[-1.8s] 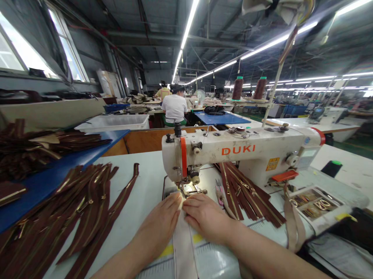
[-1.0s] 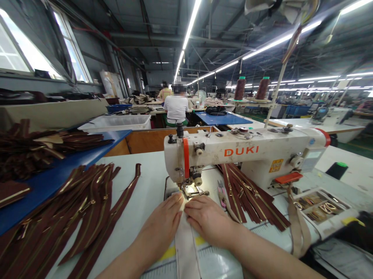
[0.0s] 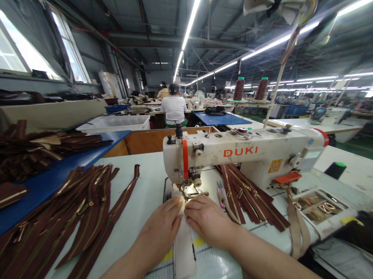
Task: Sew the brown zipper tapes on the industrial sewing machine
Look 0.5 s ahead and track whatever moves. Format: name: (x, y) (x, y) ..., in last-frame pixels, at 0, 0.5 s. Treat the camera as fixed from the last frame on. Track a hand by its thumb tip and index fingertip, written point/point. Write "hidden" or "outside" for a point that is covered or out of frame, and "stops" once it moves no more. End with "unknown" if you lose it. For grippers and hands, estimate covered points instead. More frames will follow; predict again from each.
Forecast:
light beige fabric strip: (184, 232) (183, 216)

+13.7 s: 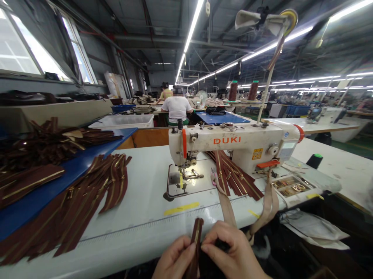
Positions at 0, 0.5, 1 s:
brown zipper tape with gold teeth: (195, 246) (193, 240) (187, 242)
right hand: (205, 244)/(206, 253) (206, 237)/(204, 245) (202, 237)/(203, 245)

